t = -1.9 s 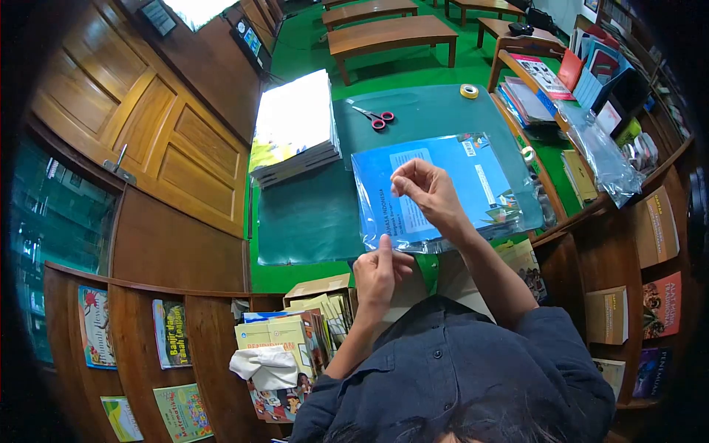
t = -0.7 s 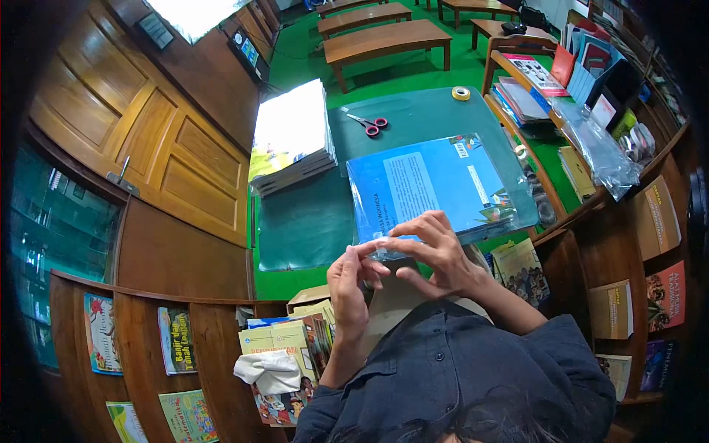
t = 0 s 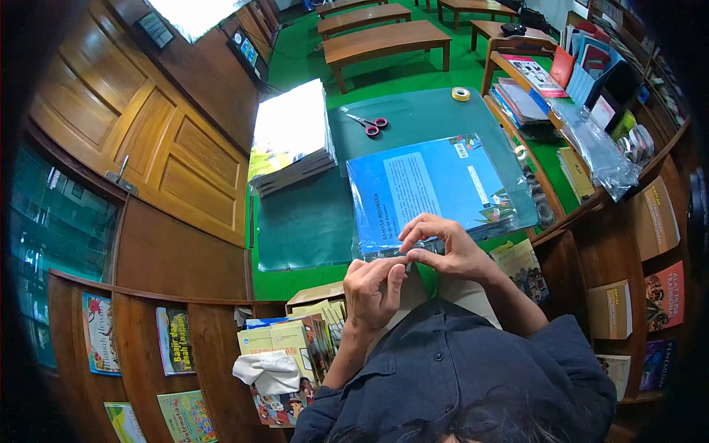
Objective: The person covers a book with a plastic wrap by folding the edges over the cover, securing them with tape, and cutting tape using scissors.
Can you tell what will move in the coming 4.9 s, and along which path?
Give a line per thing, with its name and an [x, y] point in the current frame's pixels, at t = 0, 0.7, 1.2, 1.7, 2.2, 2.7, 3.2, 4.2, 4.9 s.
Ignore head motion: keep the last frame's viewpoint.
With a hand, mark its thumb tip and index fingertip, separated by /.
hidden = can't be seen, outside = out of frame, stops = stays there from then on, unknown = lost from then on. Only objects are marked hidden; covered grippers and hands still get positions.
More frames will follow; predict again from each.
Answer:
piece of clear tape: hidden hidden hidden hidden [394, 219] [386, 214] [385, 195] [370, 208] [365, 209]
left hand: [401, 266]/[406, 263] [400, 266]/[405, 266] [400, 266]/[402, 260] [390, 264]/[386, 256] [368, 239]/[350, 227] [349, 238]/[343, 222] [373, 253]/[364, 238] [361, 228]/[355, 213] [355, 223]/[352, 209]
right hand: [410, 260]/[407, 256] [409, 260]/[409, 255] [412, 253]/[411, 249] [417, 243]/[417, 237] [402, 249]/[402, 213] [391, 247]/[388, 212] [399, 231]/[393, 197] [384, 245]/[377, 211] [387, 239]/[371, 214]

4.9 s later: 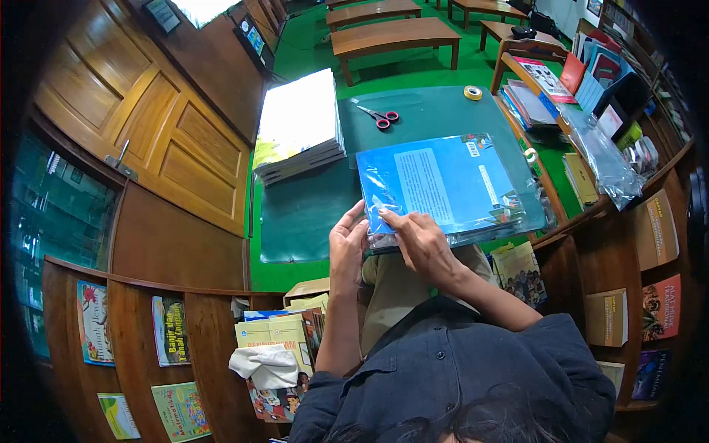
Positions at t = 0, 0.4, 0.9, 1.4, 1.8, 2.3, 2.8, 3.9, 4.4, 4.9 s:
piece of clear tape: [377, 204] [375, 205] [380, 202] [383, 134] [392, 133] [395, 123] [336, 145] [348, 147] [362, 131] [365, 127]
left hand: [365, 217]/[361, 203] [377, 224]/[368, 208] [377, 224]/[372, 208] [371, 225]/[365, 210] [372, 226]/[367, 215] [376, 213]/[372, 207] [375, 210]/[377, 209] [371, 215]/[347, 198] [375, 225]/[354, 207] [377, 234]/[355, 213]
right hand: [397, 235]/[383, 209] [391, 245]/[380, 212] [391, 255]/[384, 208] [402, 178]/[387, 140] [402, 168]/[396, 136] [412, 162]/[400, 128] [361, 168]/[334, 146] [367, 181]/[352, 151] [368, 174]/[361, 136] [368, 169]/[367, 128]

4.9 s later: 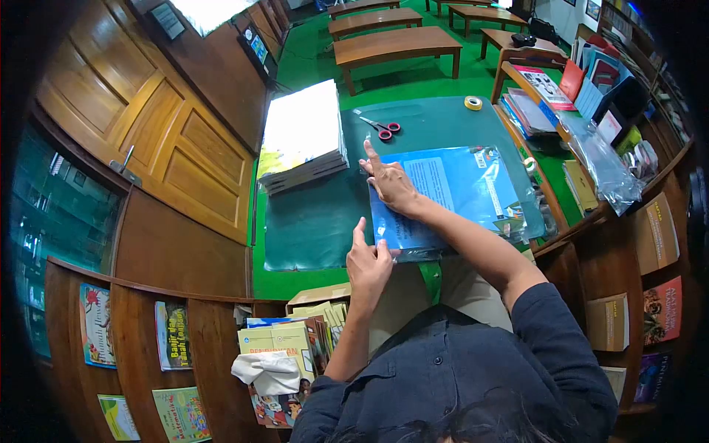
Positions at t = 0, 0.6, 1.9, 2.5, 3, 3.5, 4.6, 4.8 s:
piece of clear tape: [368, 138] [366, 162] [361, 188] [362, 187] [365, 180] [382, 175] [411, 153] [408, 157]
left hand: [380, 244]/[358, 223] [376, 245]/[354, 223] [380, 248]/[366, 230] [376, 248]/[356, 227] [370, 256]/[358, 236] [380, 233]/[378, 213] stops
right hand: [371, 179]/[370, 140] [374, 211]/[367, 170] [382, 225]/[365, 193] [381, 235]/[366, 192] [376, 240]/[369, 183] [379, 237]/[381, 179] [409, 197]/[412, 157] unknown

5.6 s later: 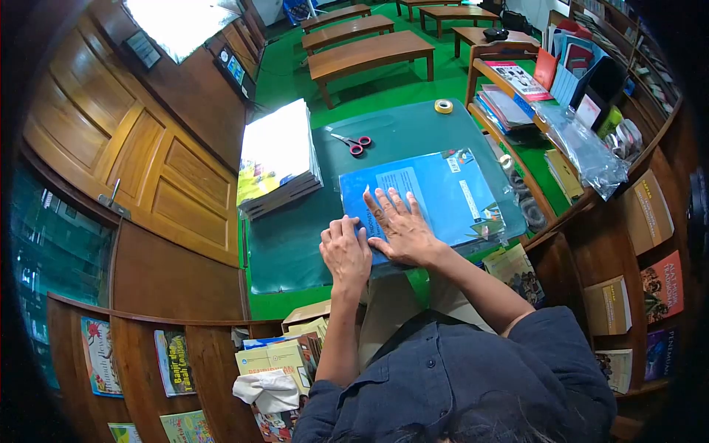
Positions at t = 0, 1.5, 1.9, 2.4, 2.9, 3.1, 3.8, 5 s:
piece of clear tape: [367, 189] [484, 156] [486, 159] [486, 159] [479, 141] [479, 141] [468, 135] [482, 151]
left hand: [360, 238]/[354, 219] [353, 230]/[348, 210] [350, 222]/[341, 210] [348, 216]/[341, 209] [343, 195]/[341, 197] [342, 188]/[340, 192] [343, 190]/[342, 189] [343, 206]/[341, 209]
right hand: [370, 239]/[367, 194] [480, 187]/[484, 160] [481, 184]/[485, 164] [482, 183]/[486, 165] [474, 158]/[478, 145] [474, 159]/[478, 147] [473, 155]/[472, 141] [483, 176]/[481, 155]

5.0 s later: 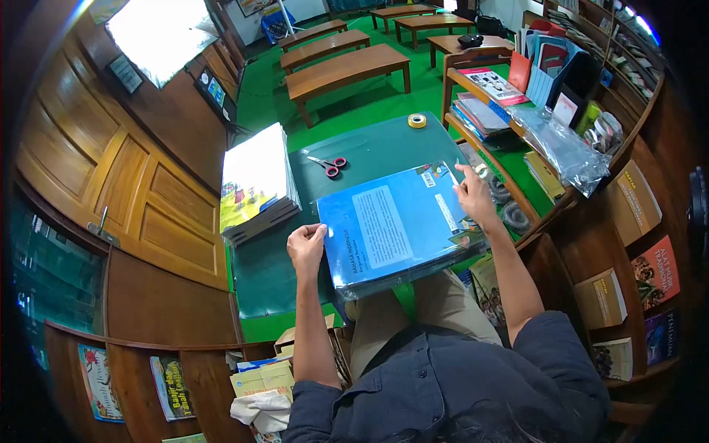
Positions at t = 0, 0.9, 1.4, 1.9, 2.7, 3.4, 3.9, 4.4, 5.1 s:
piece of clear tape: [456, 163] [461, 172] [465, 183] [465, 182] [467, 185] [485, 191] [483, 196] [480, 197] [475, 207]
left hand: [321, 229]/[320, 231] [327, 246]/[324, 249] [328, 253]/[324, 250] [330, 257]/[325, 253] [329, 259]/[325, 255] [331, 282]/[324, 273] [331, 285]/[321, 273] [332, 288]/[324, 272] [337, 293]/[325, 278]
right hand: [458, 188]/[455, 167] [465, 197]/[464, 177] [467, 207]/[467, 188] [468, 208]/[467, 190] [470, 211]/[468, 193] [477, 226]/[486, 195] [478, 228]/[484, 199] [477, 227]/[481, 201] [477, 234]/[478, 210]

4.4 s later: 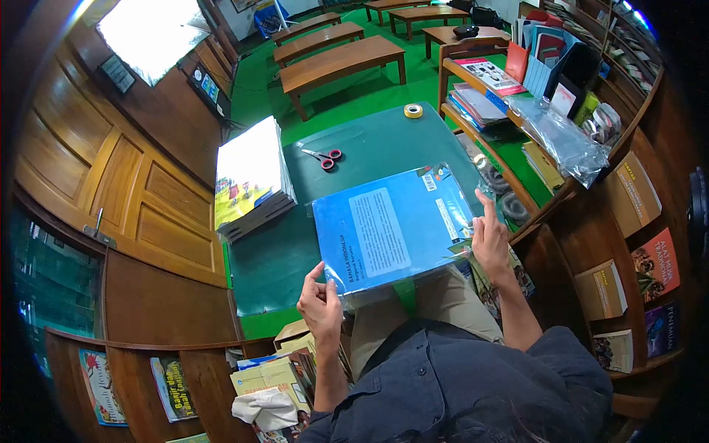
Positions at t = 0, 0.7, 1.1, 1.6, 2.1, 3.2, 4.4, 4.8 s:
piece of clear tape: [479, 188] [474, 198] [485, 202] [481, 199] [483, 205] [483, 206] [493, 210] [487, 203]
left hand: [329, 283]/[321, 267] [334, 288]/[322, 273] [333, 291]/[322, 275] [334, 293]/[322, 274] [335, 296]/[323, 275] [336, 298]/[323, 276] [371, 275]/[365, 255] [446, 257]/[441, 230]
right hand: [477, 218]/[480, 192] [477, 226]/[477, 202] [482, 231]/[484, 208] [483, 230]/[483, 205] [485, 238]/[481, 212] [486, 237]/[482, 215] [488, 244]/[492, 217] [488, 240]/[488, 212]

